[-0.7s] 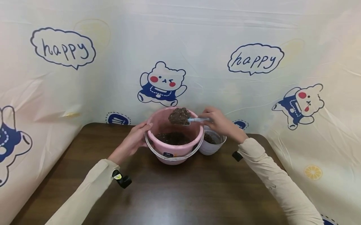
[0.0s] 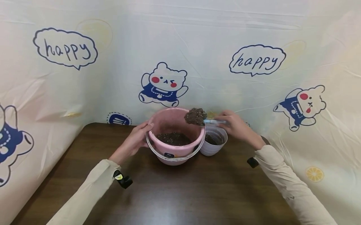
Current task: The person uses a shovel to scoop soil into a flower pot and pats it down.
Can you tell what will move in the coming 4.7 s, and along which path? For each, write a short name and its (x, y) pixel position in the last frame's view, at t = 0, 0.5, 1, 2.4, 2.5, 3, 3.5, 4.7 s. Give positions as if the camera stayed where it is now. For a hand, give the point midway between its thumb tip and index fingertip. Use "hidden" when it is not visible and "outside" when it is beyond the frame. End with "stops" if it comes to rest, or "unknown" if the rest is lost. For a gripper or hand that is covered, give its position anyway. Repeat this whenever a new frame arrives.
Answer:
small blue garden shovel: (206, 120) (218, 120) (227, 128) (230, 128) (229, 128) (225, 114) (205, 115) (186, 132)
right hand: (210, 122) (222, 123) (231, 131) (236, 122) (235, 122) (231, 115) (213, 115) (185, 126)

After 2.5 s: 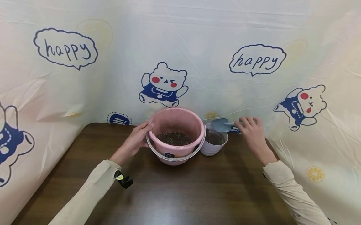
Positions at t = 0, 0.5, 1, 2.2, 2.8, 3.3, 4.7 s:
small blue garden shovel: (229, 128) (225, 114) (205, 115) (186, 132) (184, 135) (183, 135) (179, 141)
right hand: (235, 122) (231, 115) (213, 115) (185, 126) (182, 128) (180, 132) (178, 138)

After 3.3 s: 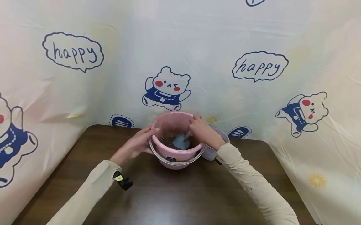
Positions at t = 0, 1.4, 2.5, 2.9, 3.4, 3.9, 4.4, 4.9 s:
small blue garden shovel: (185, 138) (181, 144) (182, 135) (182, 133) (187, 129) (196, 125) (210, 122) (224, 123)
right hand: (183, 135) (180, 141) (186, 130) (186, 129) (193, 126) (201, 123) (216, 122) (231, 124)

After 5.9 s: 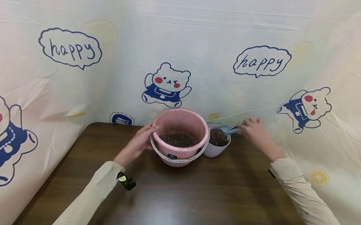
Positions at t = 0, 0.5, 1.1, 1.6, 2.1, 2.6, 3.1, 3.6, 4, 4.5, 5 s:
small blue garden shovel: (230, 131) (227, 132) (229, 129) (227, 116) (205, 119) (194, 129) (190, 133) (190, 132) (185, 140) stops
right hand: (233, 129) (232, 132) (235, 126) (237, 117) (215, 118) (195, 124) (190, 130) (188, 127) (186, 134) stops

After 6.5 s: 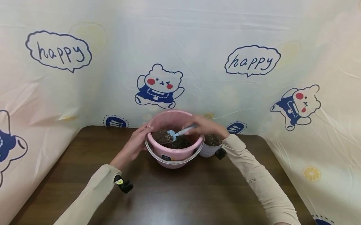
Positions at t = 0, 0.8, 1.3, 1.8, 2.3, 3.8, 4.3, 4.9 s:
small blue garden shovel: (175, 135) (181, 126) (191, 122) (206, 119) (222, 120) (226, 129) (225, 117) (199, 117)
right hand: (178, 134) (186, 127) (195, 124) (210, 122) (227, 123) (232, 125) (232, 117) (205, 117)

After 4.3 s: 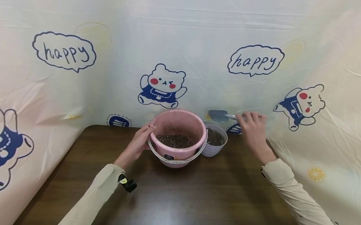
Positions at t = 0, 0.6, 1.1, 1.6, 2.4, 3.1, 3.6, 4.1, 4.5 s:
small blue garden shovel: (227, 116) (202, 117) (193, 122) (184, 127) (177, 134) (174, 137) (175, 139) (175, 138) (174, 136)
right hand: (235, 117) (208, 116) (194, 119) (183, 123) (178, 128) (176, 135) (175, 136) (176, 136) (178, 133)

